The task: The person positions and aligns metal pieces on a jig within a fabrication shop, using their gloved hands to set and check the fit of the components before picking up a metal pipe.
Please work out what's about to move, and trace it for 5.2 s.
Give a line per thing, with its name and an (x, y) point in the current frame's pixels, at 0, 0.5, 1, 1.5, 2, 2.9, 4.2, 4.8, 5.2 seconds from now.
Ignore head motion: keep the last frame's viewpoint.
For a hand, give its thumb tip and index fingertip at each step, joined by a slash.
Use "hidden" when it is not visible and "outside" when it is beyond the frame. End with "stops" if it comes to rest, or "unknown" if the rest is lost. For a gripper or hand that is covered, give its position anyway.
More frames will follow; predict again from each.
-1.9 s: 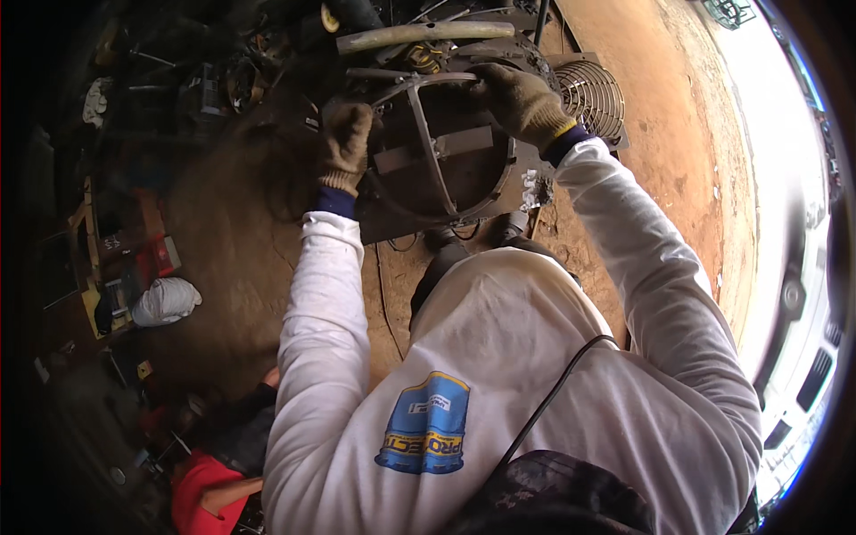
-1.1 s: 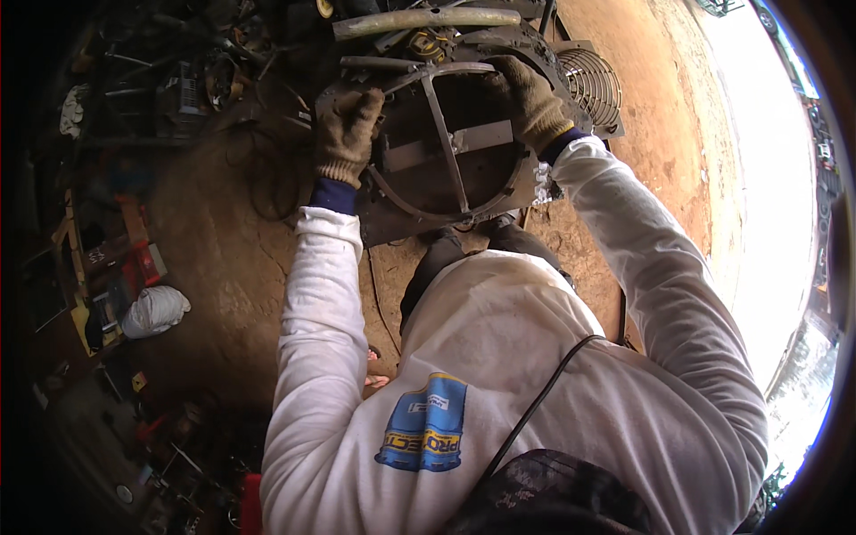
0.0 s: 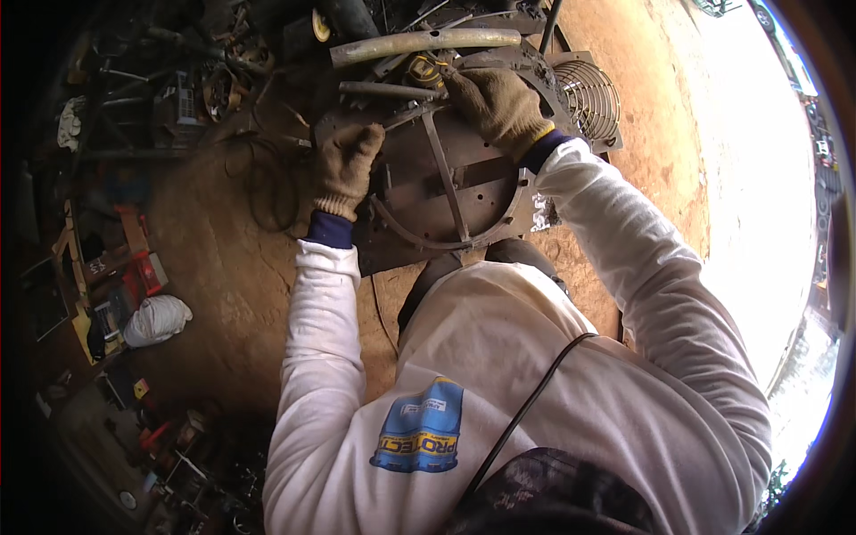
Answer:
left hand: (378, 129)/(373, 148) (345, 126)/(353, 117) (289, 200)/(297, 188) (335, 247)/(333, 238) (362, 269)/(359, 263) (550, 386)/(551, 372) (503, 309)/(498, 300) (385, 209)/(369, 199) (361, 182)/(343, 169)
right hand: (449, 83)/(450, 92) (517, 46)/(486, 45) (598, 233)/(582, 235) (588, 233)/(577, 240) (566, 276)/(570, 273) (567, 266)/(566, 274) (562, 260)/(560, 270) (562, 234)/(559, 238) (569, 124)/(556, 116)

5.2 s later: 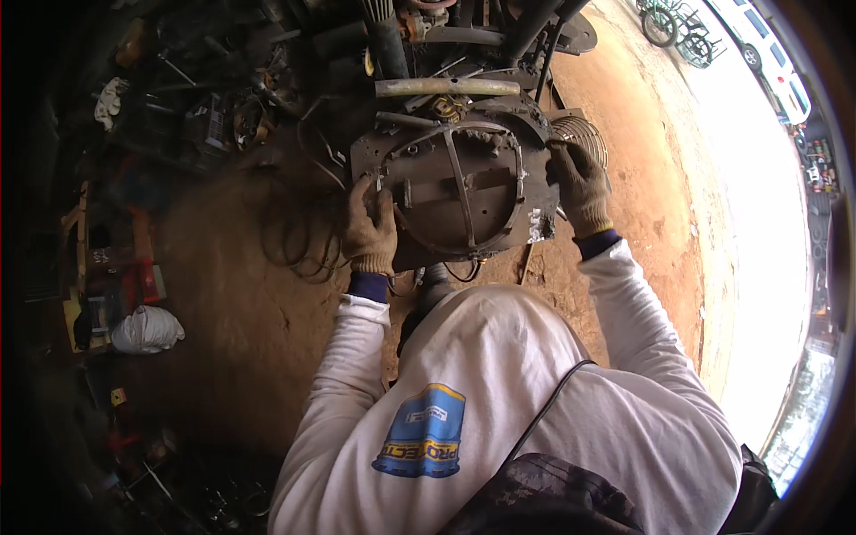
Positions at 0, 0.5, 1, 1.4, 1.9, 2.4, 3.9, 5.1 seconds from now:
slightly curved metal pipe: (448, 86) (448, 86) (441, 90) (447, 92) (481, 70) (544, 177) (568, 159) (531, 182)
left hand: (385, 194)/(370, 184) (401, 193)/(386, 175) (404, 197)/(385, 179) (404, 196)/(387, 177) (405, 194)/(386, 177) (398, 157)/(395, 160) (406, 142)/(399, 166) (411, 150)/(398, 169)
right hand: (555, 148)/(545, 146) (458, 84)/(459, 78) (432, 66)/(441, 90) (424, 85)/(435, 84) (457, 93)/(463, 71) (542, 208)/(536, 188) (572, 172)/(562, 165) (530, 189)/(526, 188)

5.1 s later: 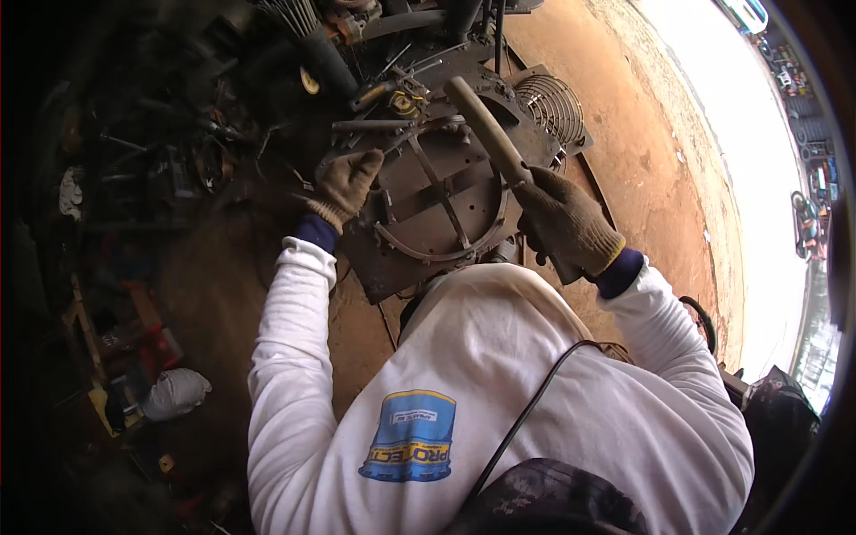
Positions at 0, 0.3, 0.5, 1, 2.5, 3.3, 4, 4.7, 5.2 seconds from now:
slightly curved metal pipe: (515, 170) (538, 134) (515, 150) (513, 153) (418, 71) stops
left hand: (379, 160)/(372, 182) (379, 153)/(371, 178) (378, 150)/(368, 177) (380, 156)/(377, 175) (350, 215)/(330, 203) (363, 233)/(337, 222) stops
right hand: (516, 179)/(510, 174) (532, 164)/(524, 149) (520, 167)/(514, 172) (519, 176)/(511, 176) (513, 103)/(517, 76) (526, 200)/(525, 185) (525, 206)/(530, 190) (529, 226)/(530, 211) (570, 264)/(574, 266)

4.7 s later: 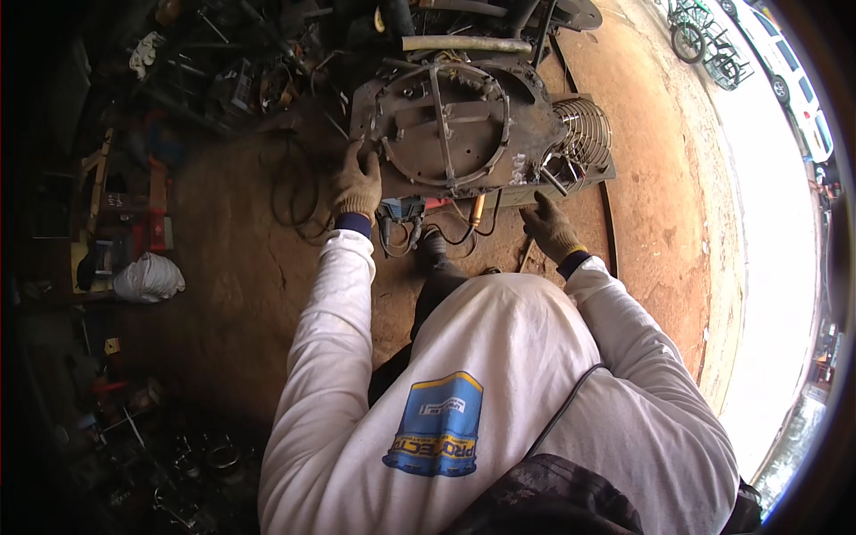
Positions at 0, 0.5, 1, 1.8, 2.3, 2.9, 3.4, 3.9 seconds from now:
right hand: (524, 210)/(532, 203) (557, 277)/(561, 284) (552, 272)/(556, 277) (557, 274)/(559, 282) (554, 272)/(558, 278) (534, 263)/(538, 269) (537, 274)/(540, 281) (532, 274)/(533, 284)

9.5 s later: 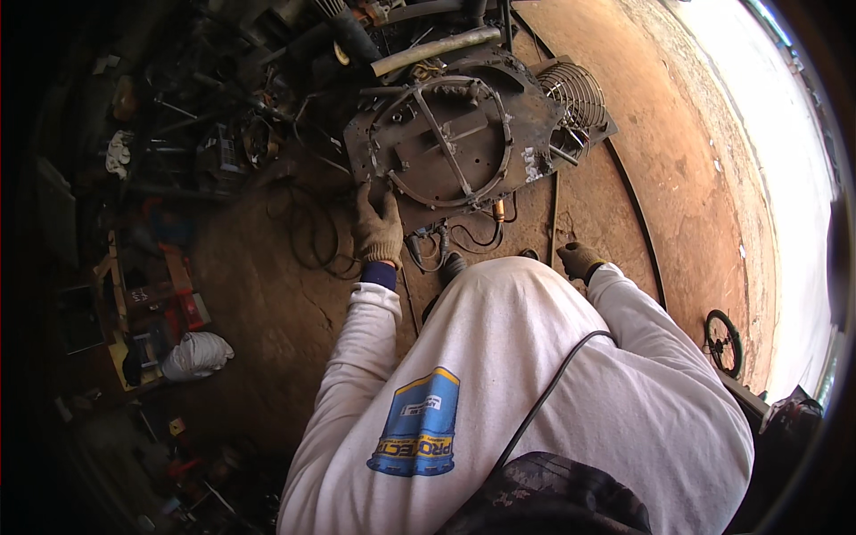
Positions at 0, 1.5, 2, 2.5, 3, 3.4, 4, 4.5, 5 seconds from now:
right hand: (558, 248)/(561, 258) (559, 248)/(561, 259) (560, 249)/(561, 259) (559, 251)/(563, 257) (559, 250)/(561, 260) (558, 249)/(560, 259) (559, 250)/(561, 259) (552, 245)/(556, 255) (522, 160)/(523, 154)

